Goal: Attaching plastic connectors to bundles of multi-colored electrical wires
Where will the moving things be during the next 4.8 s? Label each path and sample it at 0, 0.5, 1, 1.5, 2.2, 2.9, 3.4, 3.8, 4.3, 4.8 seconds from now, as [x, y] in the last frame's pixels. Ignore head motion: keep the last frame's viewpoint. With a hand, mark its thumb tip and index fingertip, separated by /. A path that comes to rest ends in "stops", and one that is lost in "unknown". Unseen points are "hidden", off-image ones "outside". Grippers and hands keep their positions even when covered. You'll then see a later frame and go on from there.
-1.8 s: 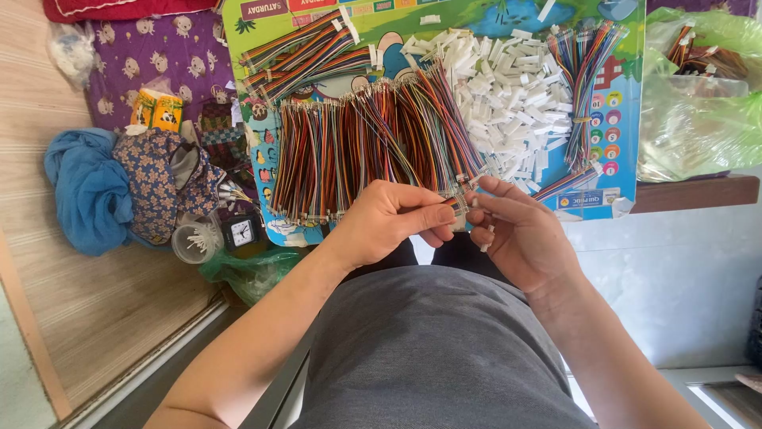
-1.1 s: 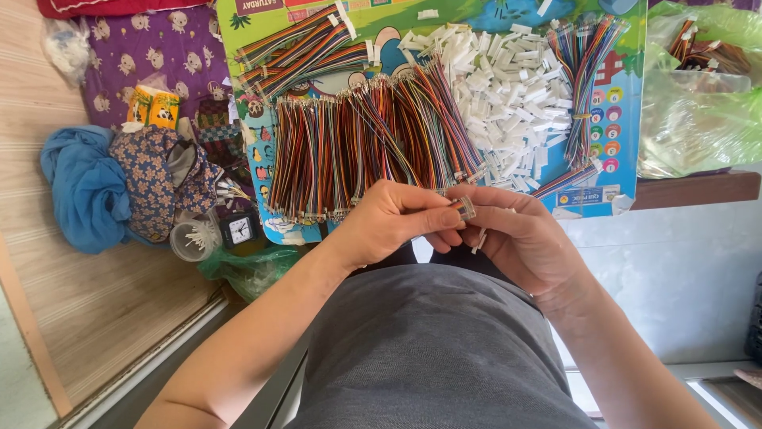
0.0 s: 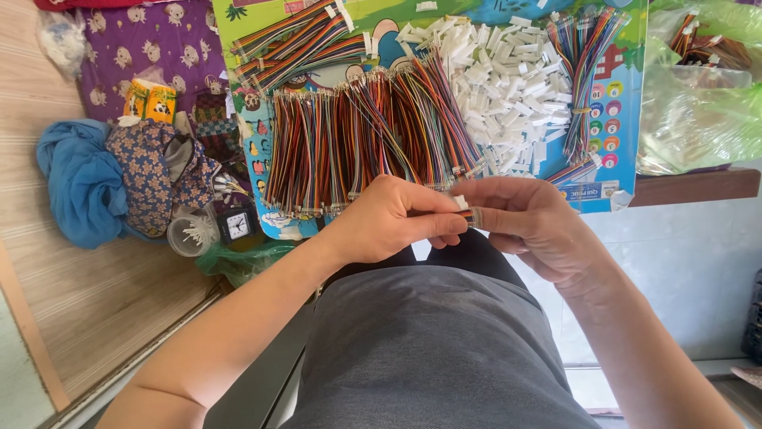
multi-colored wire bundle: [417, 216] [388, 235] [395, 225] [395, 219] [397, 226] [393, 219] [389, 216] [408, 218] [410, 217] [397, 214]
white plastic connector: [461, 204] [463, 204] [464, 201] [457, 210] [457, 219] [452, 213] [445, 211] [457, 206] [458, 206] [450, 208]
left hand: [466, 227]/[471, 226] [447, 224]/[445, 230] [451, 221]/[449, 227] [442, 225]/[439, 232] [442, 233]/[437, 242] [443, 223]/[438, 235] [442, 218]/[435, 231] [432, 198]/[434, 214] [439, 198]/[443, 213] [437, 208]/[433, 232]
right hand: [472, 220]/[460, 196] [470, 214]/[459, 196] [470, 215]/[461, 194] [463, 218]/[454, 204] [461, 226]/[453, 213] [450, 220]/[449, 208] [445, 218]/[446, 206] [455, 209]/[452, 198] [454, 210]/[452, 199] [445, 216]/[444, 204]

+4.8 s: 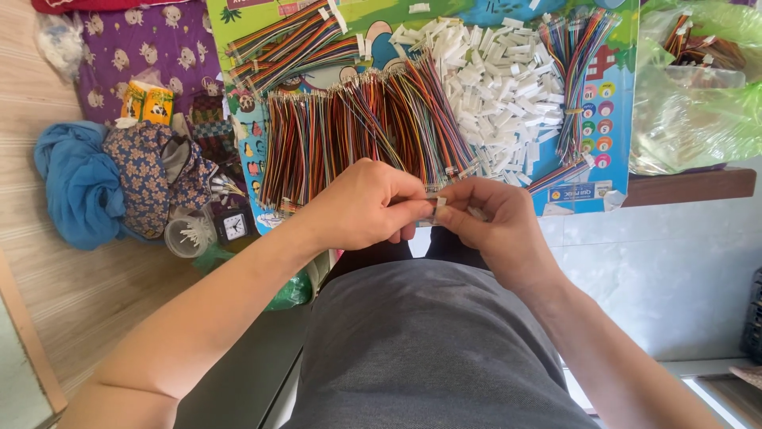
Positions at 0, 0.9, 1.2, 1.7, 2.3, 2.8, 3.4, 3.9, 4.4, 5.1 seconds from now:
multi-colored wire bundle: [387, 214] [396, 198] [396, 195] [391, 196] [393, 200] [395, 194] [389, 204] [294, 71] [271, 65] [271, 65]
white plastic connector: [439, 209] [443, 197] [437, 197] [429, 197] [427, 199] [427, 196] [418, 205] [333, 65] [315, 43] [315, 43]
multi-colored wire bundle: hidden hidden hidden hidden hidden hidden hidden [444, 114] [440, 119] [385, 165]
left hand: [426, 208]/[422, 232] [417, 209]/[411, 229] [418, 203]/[406, 217] [414, 210]/[407, 225] [419, 209]/[408, 228] [415, 201]/[408, 216] [411, 213]/[394, 221] [314, 73]/[323, 76] [438, 165]/[438, 177] [385, 142]/[402, 146]
right hand: [435, 216]/[434, 204] [441, 201]/[440, 190] [437, 203]/[436, 192] [429, 205]/[425, 195] [426, 206]/[422, 193] [427, 200]/[424, 190] [419, 208]/[417, 199] [466, 164]/[471, 168] [460, 173]/[453, 180] [421, 235]/[423, 243]

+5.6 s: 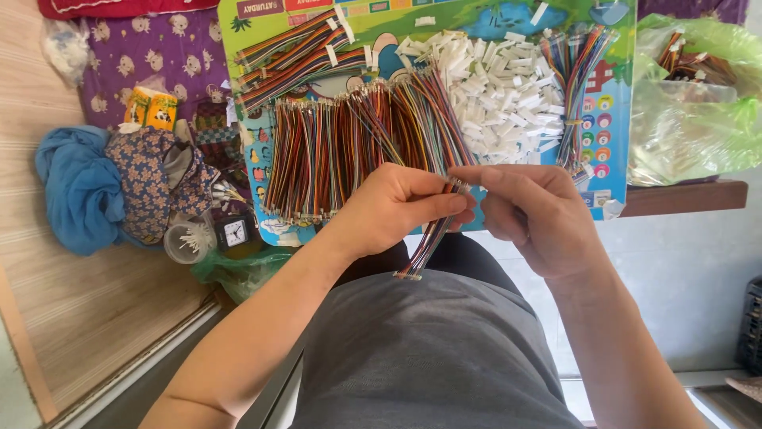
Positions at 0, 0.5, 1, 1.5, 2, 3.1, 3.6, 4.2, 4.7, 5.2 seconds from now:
multi-colored wire bundle: [431, 235] [431, 240] [409, 225] [409, 241] [408, 209] [388, 228] [395, 220] [396, 219] [393, 217] [405, 207]
left hand: [471, 205]/[470, 218] [462, 213]/[470, 214] [468, 185]/[466, 197] [455, 220]/[460, 223] [446, 210]/[452, 211] [440, 226]/[439, 232] [444, 221]/[441, 227] [444, 224]/[443, 229] [441, 224]/[438, 232] [444, 208]/[439, 225]
right hand: [490, 177]/[458, 170] [484, 176]/[448, 172] [474, 163]/[464, 158] [457, 208]/[447, 158] [457, 195]/[441, 182] [469, 212]/[460, 203] [472, 211]/[460, 200] [472, 212]/[461, 202] [465, 218]/[455, 204] [450, 211]/[446, 203]

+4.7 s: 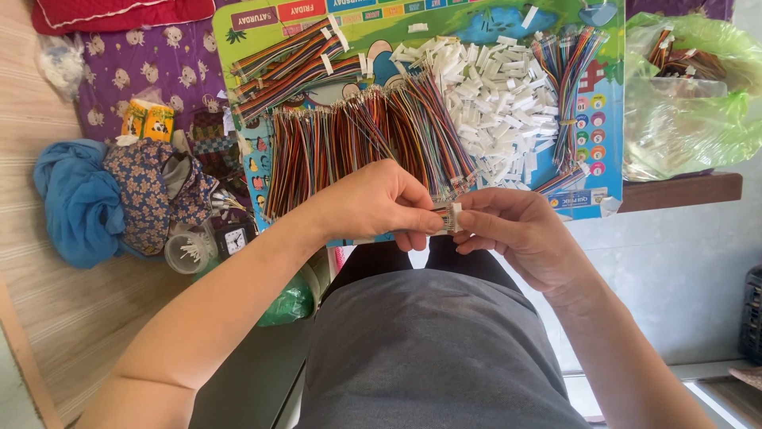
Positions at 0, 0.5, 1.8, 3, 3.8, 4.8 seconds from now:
multi-colored wire bundle: [393, 223] [407, 209] [405, 203] [394, 202] [342, 183] [330, 138]
white plastic connector: [456, 216] [453, 208] [454, 207] [431, 205] [440, 191] [383, 128]
left hand: [440, 228]/[437, 236] [443, 212]/[438, 229] [431, 218]/[428, 241] [424, 217]/[420, 231] [436, 207]/[436, 196] [369, 153]/[367, 145]
right hand: [463, 221]/[453, 207] [449, 215]/[444, 206] [447, 219]/[445, 213] [436, 217]/[431, 211] [446, 208]/[437, 205] [455, 203]/[452, 207]

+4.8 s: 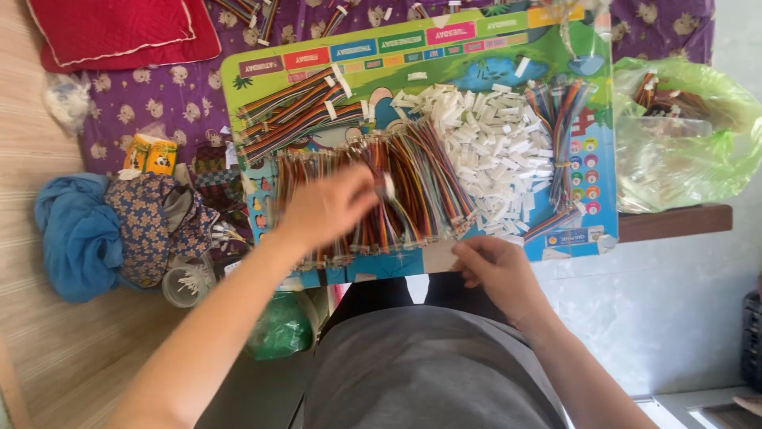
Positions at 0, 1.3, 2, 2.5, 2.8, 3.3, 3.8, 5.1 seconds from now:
multi-colored wire bundle: [339, 197] [334, 138] stops
white plastic connector: [388, 186] [381, 131] stops
multi-colored wire bundle: hidden [470, 188] [449, 222] [476, 272] [480, 280] [478, 281] [486, 279] [470, 229]
left hand: [374, 200]/[371, 192] [480, 244]/[484, 247] [450, 195]/[460, 194] [508, 240]/[512, 241] [515, 247]/[515, 256] [516, 242]/[516, 259] [524, 245]/[519, 263] [515, 220]/[521, 230]
right hand: [458, 247]/[455, 249] [483, 260]/[476, 267] [484, 289]/[486, 304] [508, 217]/[491, 212] [514, 216]/[485, 222] [511, 222]/[501, 217] [516, 211]/[492, 229] [507, 195]/[499, 205]

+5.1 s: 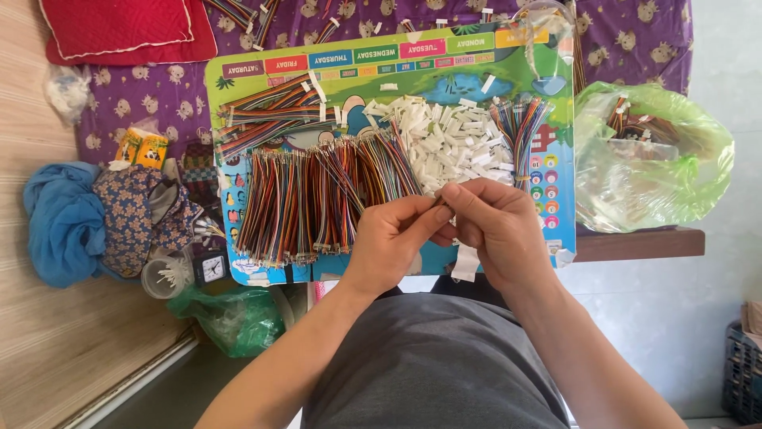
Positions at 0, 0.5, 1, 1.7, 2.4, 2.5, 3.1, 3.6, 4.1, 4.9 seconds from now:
multi-colored wire bundle: [411, 219] [411, 234] [405, 239] [393, 260] [394, 253] [394, 252] [386, 250] [389, 243] [394, 236] [399, 240]
white plastic connector: hidden [455, 222] [453, 229] [451, 238] [449, 240] [447, 241] [441, 242] [436, 241] [434, 237] [443, 231]
left hand: [450, 211]/[456, 221] [444, 235]/[452, 240] [441, 243]/[448, 245] [436, 258]/[435, 262] [437, 257]/[431, 263] [435, 257]/[430, 262] [427, 254]/[426, 257] [425, 254]/[423, 260] [425, 248]/[421, 259] [414, 221]/[416, 233]
right hand: [449, 189]/[442, 198] [458, 224]/[450, 192] [467, 228]/[456, 221] [458, 246]/[447, 232] [457, 248]/[446, 233] [456, 247]/[445, 233] [451, 248]/[440, 233] [440, 247]/[433, 231] [435, 241]/[432, 230] [445, 234]/[440, 226]

